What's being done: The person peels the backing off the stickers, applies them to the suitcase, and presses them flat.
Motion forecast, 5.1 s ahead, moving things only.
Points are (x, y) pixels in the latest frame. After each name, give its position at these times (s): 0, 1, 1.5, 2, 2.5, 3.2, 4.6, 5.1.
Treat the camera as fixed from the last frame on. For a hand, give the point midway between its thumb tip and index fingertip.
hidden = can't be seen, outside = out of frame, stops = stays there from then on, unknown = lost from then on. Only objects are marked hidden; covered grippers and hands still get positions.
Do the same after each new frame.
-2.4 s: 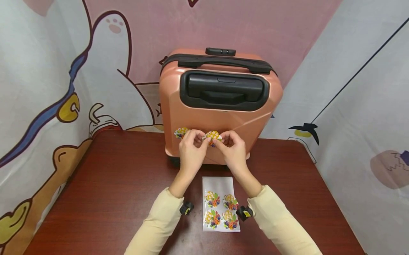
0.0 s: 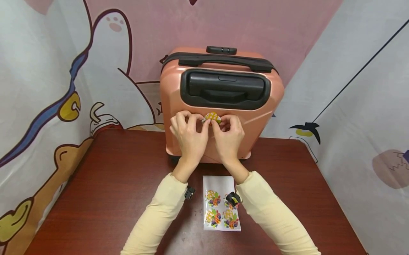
left hand: (210, 119) (205, 120) (205, 125) stops
right hand: (222, 119) (229, 122) (223, 128) (220, 127) (217, 127) (217, 124) (219, 122) (217, 132)

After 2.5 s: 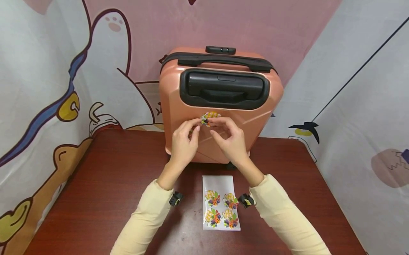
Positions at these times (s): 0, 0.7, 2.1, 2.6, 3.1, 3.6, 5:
right hand: (216, 126) (216, 124) (218, 122) (216, 132) (222, 127) (227, 122) (230, 120)

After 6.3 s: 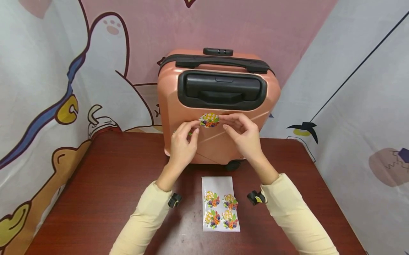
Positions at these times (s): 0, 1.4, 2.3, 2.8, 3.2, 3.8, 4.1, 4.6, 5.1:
left hand: (203, 125) (205, 152) (203, 171) (204, 183) (205, 189) (208, 192) stops
right hand: (227, 122) (231, 147) (238, 174) (241, 188) (240, 190) (239, 190) stops

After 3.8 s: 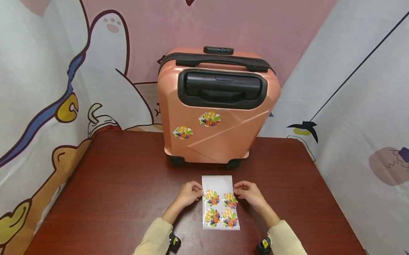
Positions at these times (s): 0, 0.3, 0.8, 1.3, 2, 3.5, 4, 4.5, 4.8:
colorful fruit sticker: (230, 200) (230, 200) (230, 200) (230, 200) (230, 200) (229, 200) (230, 196) (229, 192) (228, 188)
left hand: (208, 191) (207, 192) (208, 193) (208, 192) (207, 192) (208, 191) (207, 191) (207, 185) (212, 183)

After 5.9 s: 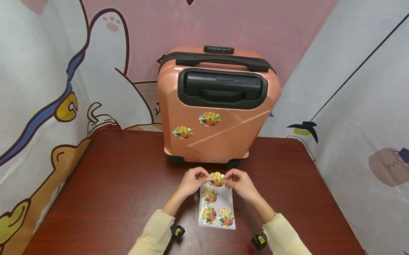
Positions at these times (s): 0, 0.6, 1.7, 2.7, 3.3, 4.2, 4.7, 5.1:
colorful fruit sticker: (217, 179) (214, 168) (208, 149) stops
left hand: (214, 179) (212, 167) (206, 150) unknown
right hand: (228, 181) (226, 169) (217, 151) (216, 149) (217, 148) (222, 148) (223, 150) (216, 152)

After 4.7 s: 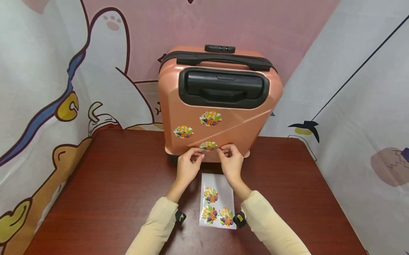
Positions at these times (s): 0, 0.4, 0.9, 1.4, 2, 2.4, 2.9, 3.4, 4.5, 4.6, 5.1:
right hand: (224, 149) (217, 152) (215, 147) (213, 154) (215, 147) (216, 156) (219, 149) (221, 149) (225, 151) (225, 151) (230, 155)

